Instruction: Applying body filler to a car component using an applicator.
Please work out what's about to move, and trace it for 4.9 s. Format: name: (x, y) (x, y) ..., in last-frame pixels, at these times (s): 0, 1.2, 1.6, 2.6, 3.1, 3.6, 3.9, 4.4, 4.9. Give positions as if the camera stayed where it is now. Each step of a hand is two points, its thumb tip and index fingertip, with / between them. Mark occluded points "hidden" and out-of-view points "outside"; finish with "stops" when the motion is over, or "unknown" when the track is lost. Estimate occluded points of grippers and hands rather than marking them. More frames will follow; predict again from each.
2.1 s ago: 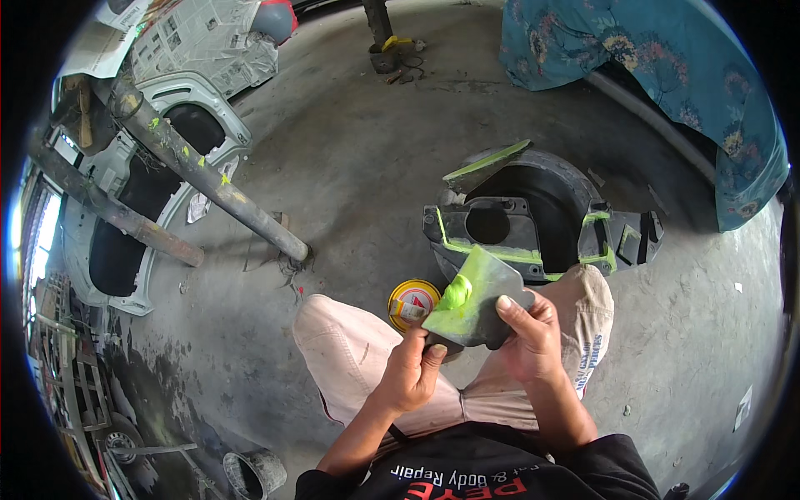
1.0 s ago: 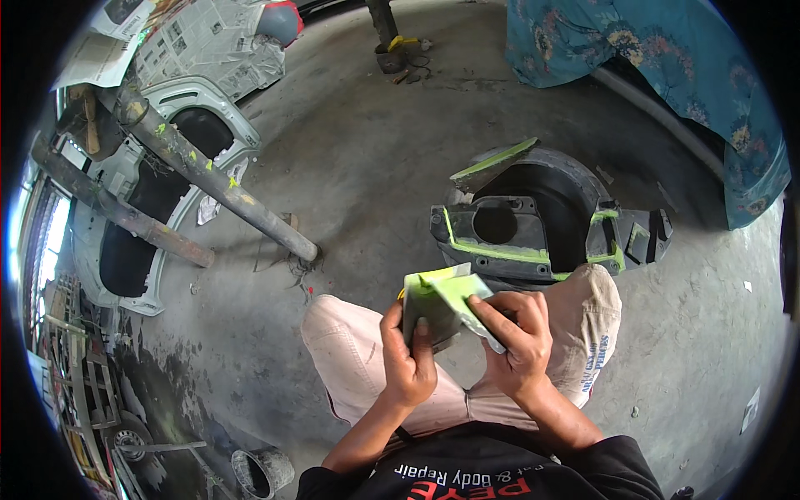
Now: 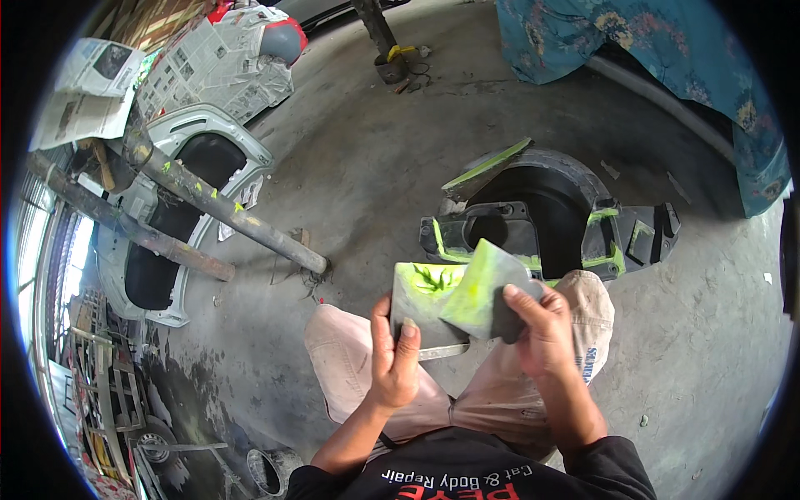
wide metal putty blade with green filler blob: (425, 310) (435, 321) (429, 288) (404, 267) (416, 281) stops
small green-stained filler applicator: (488, 292) (488, 307) (463, 308) (468, 278) (468, 279) (465, 277) (465, 276) (465, 275) (476, 277)
left hand: (409, 327)/(400, 291) (415, 326)/(408, 302) (409, 307)/(404, 279) (406, 225)/(409, 240) (425, 242)/(430, 257) stops
right hand: (513, 288)/(505, 282) (490, 349)/(481, 303) (477, 344)/(459, 305) (444, 295)/(459, 269) (443, 293)/(457, 270) (437, 292)/(454, 266) (438, 293)/(452, 269) (438, 292)/(453, 267) (447, 296)/(463, 270)

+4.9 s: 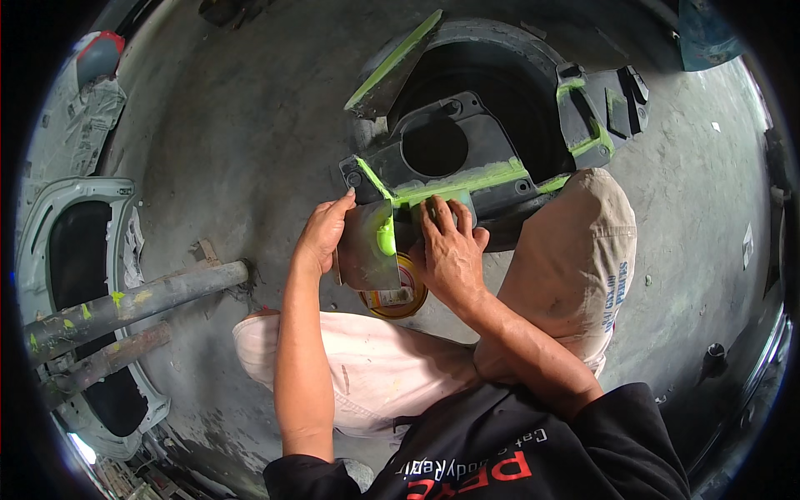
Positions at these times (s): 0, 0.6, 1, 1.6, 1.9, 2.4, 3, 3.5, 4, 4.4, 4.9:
wide metal putty blade with green filler blob: (368, 245) (369, 246) (370, 245) (370, 245) (370, 246) (370, 246) (370, 246) (368, 248) (366, 245) (381, 226) (423, 233)
small green-stained filler applicator: (445, 210) (459, 207) (469, 206) (481, 204) (476, 210) (451, 212) (435, 215) (428, 213) (425, 232) (484, 211) (497, 215)
left hand: (352, 188)/(363, 210) (353, 188)/(365, 209) (354, 189)/(364, 207) (354, 189)/(362, 206) (352, 189)/(361, 206) (352, 189)/(364, 206) (353, 189)/(365, 209) (353, 191)/(358, 206) (347, 188)/(361, 209) (328, 193)/(361, 197) (376, 217)/(385, 202)
right hand: (419, 248)/(425, 207) (433, 246)/(438, 205) (444, 246)/(449, 203) (459, 238)/(462, 199) (457, 247)/(460, 211) (431, 252)/(433, 209) (413, 250)/(417, 211) (404, 249)/(409, 209) (410, 272)/(414, 234) (497, 255)/(476, 197) (523, 245)/(497, 201)

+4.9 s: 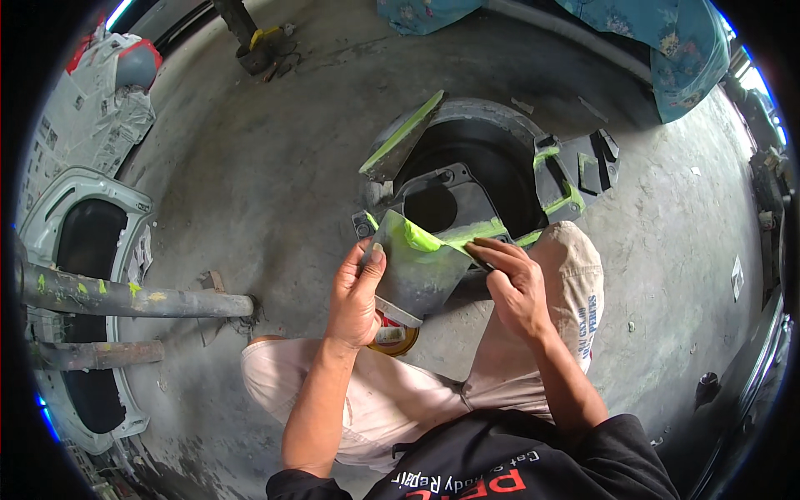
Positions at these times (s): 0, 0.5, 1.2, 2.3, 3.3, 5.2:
wide metal putty blade with green filler blob: (416, 267) (410, 256) (382, 304) stops
small green-stained filler applicator: (475, 255) (442, 273) (465, 258) (464, 257) (462, 258) (477, 259)
left hand: (380, 252)/(388, 242) (389, 257)/(398, 253) (369, 247)/(359, 273) (372, 249)/(372, 273) stops
right hand: (497, 278)/(475, 245) (442, 321)/(434, 270) (448, 287)/(454, 251) (444, 288)/(449, 255) (442, 288)/(446, 256) (460, 290)/(463, 257)

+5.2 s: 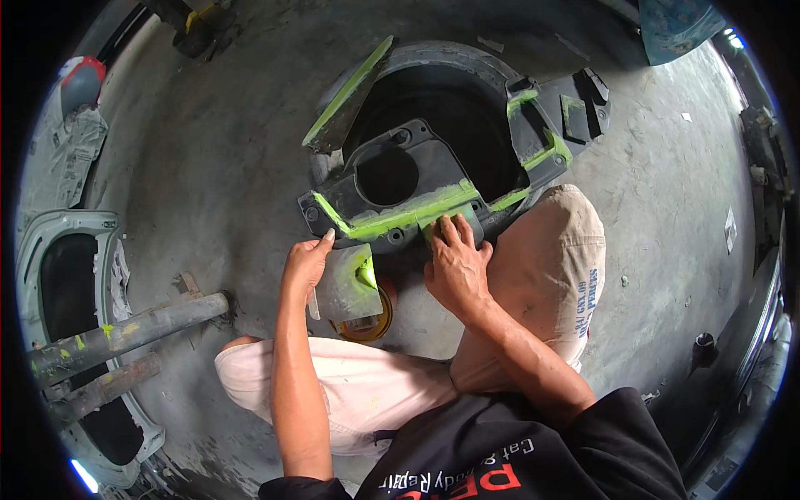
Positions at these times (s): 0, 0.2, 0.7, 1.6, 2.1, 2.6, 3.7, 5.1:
wide metal putty blade with green filler blob: (348, 282) (347, 283) (348, 282) (347, 282) (389, 292) (375, 258) (360, 295) (360, 289)
small green-stained filler applicator: (451, 226) (448, 224) (445, 229) (434, 242) (442, 266) (473, 243) (452, 223) (455, 217)
left hand: (332, 230)/(336, 254) (332, 230)/(336, 253) (333, 230)/(335, 253) (331, 229)/(335, 251) (362, 267)/(372, 263) (329, 260)/(337, 245) (327, 239)/(325, 281) (341, 239)/(341, 259)
right hand: (436, 264)/(436, 226) (429, 261)/(432, 223) (431, 268)/(430, 230) (425, 279)/(423, 246) (466, 308)/(435, 261) (481, 285)/(466, 239) (435, 257)/(452, 214) (442, 248)/(455, 209)

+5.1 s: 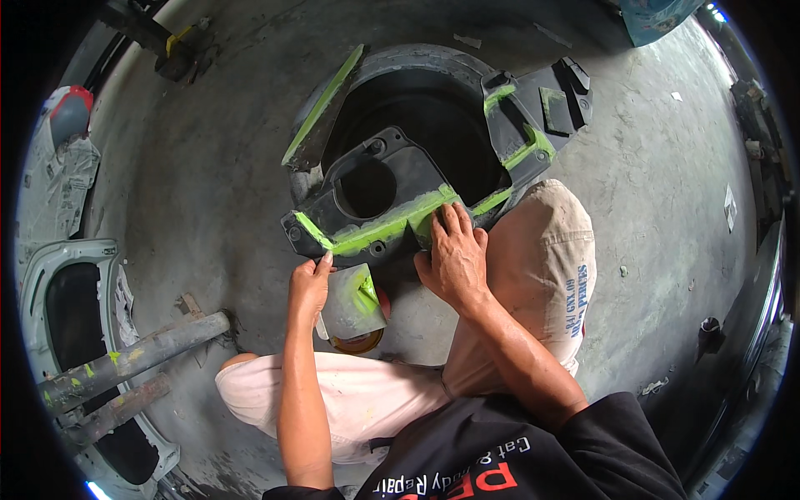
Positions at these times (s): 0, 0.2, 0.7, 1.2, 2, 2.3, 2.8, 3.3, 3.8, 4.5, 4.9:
small green-stained filler applicator: (438, 224) (440, 223) (445, 220) (445, 217) (431, 229) (429, 236) (421, 232) (411, 239) (413, 242) (416, 244) (434, 232)

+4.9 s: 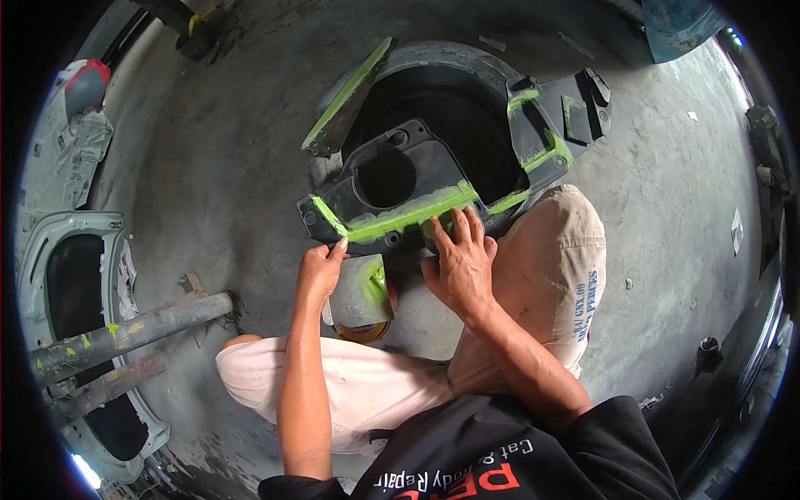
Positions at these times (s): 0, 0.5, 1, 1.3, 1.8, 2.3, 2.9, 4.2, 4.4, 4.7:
wide metal putty blade with green filler blob: (359, 290) (359, 291) (358, 290) (361, 291) (360, 290) (359, 290) (359, 288) (308, 248) (303, 248) (298, 246)
small green-stained filler applicator: (450, 227) (455, 223) (446, 231) (434, 231) (438, 238) (461, 215) (461, 224) (497, 194) (497, 195) (486, 200)
left hand: (344, 239)/(342, 260) (345, 239)/(343, 261) (343, 239)/(342, 259) (345, 239)/(343, 259) (344, 239)/(343, 259) (344, 239)/(342, 259) (343, 238)/(340, 260) (267, 246)/(271, 231) (261, 246)/(265, 232) (257, 245)/(262, 230)
right hand: (433, 261)/(438, 219) (440, 255)/(442, 215) (433, 264)/(437, 223) (418, 260)/(422, 219) (428, 272)/(432, 231) (445, 247)/(448, 209) (453, 264)/(454, 221) (494, 209)/(498, 190) (495, 209)/(500, 191) (486, 216)/(491, 196)

